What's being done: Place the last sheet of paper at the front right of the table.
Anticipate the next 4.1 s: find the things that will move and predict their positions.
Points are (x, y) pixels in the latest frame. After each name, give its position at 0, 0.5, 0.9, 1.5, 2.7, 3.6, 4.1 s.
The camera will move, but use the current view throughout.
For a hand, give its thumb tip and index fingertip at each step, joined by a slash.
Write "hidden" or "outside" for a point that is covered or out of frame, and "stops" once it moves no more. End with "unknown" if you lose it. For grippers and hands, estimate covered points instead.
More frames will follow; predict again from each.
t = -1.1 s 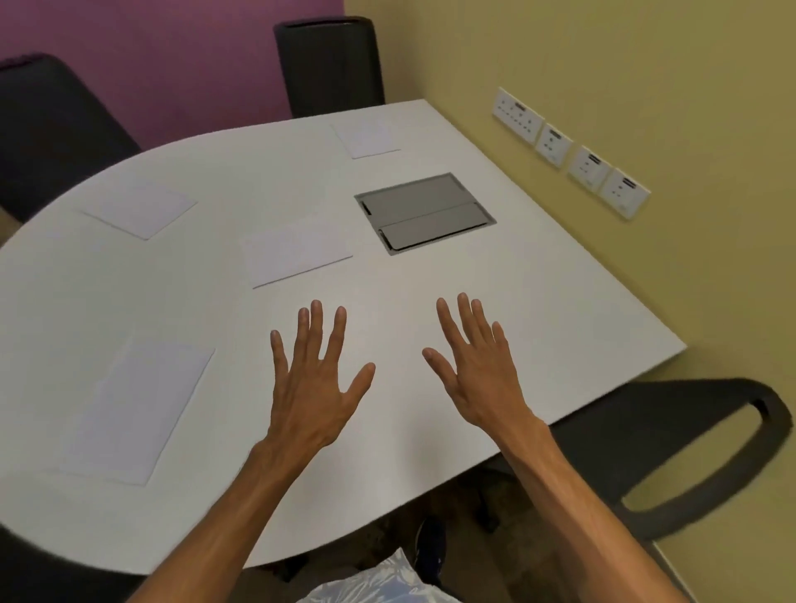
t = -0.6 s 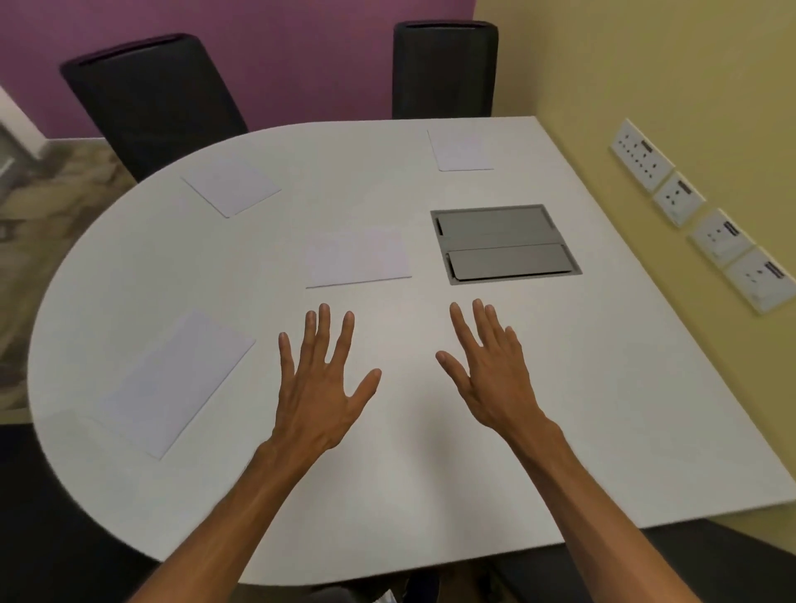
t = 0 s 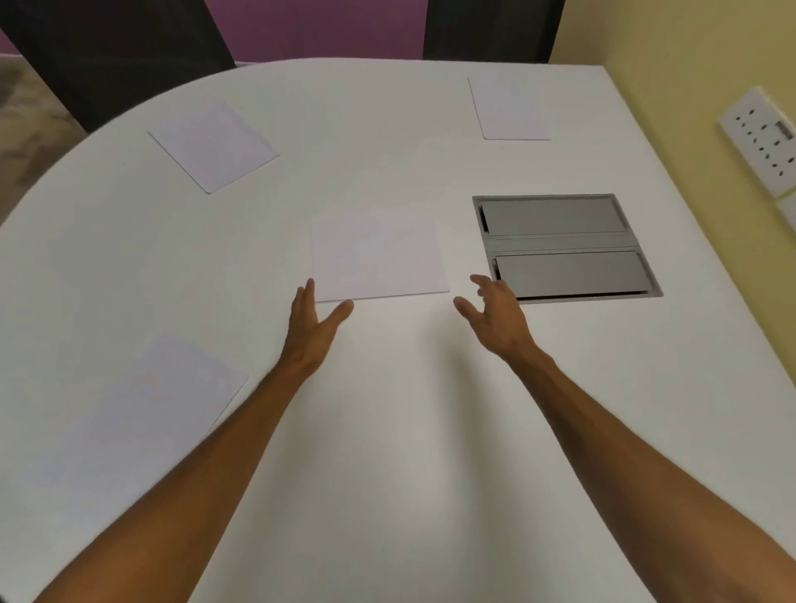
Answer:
white sheet of paper: (378, 254) (379, 256) (374, 266) (398, 276) (570, 412) (609, 478) (604, 476)
left hand: (348, 303)/(309, 280) (323, 273)/(302, 279) (324, 289)/(311, 292) (322, 291)/(314, 288) (543, 439)/(536, 427) (601, 544)/(588, 471) (599, 544)/(585, 473)
right hand: (459, 300)/(474, 282) (443, 272)/(453, 272) (442, 288)/(450, 282) (460, 323)/(463, 320) (659, 483)/(661, 482) (710, 551)/(710, 524) (689, 550)/(668, 500)

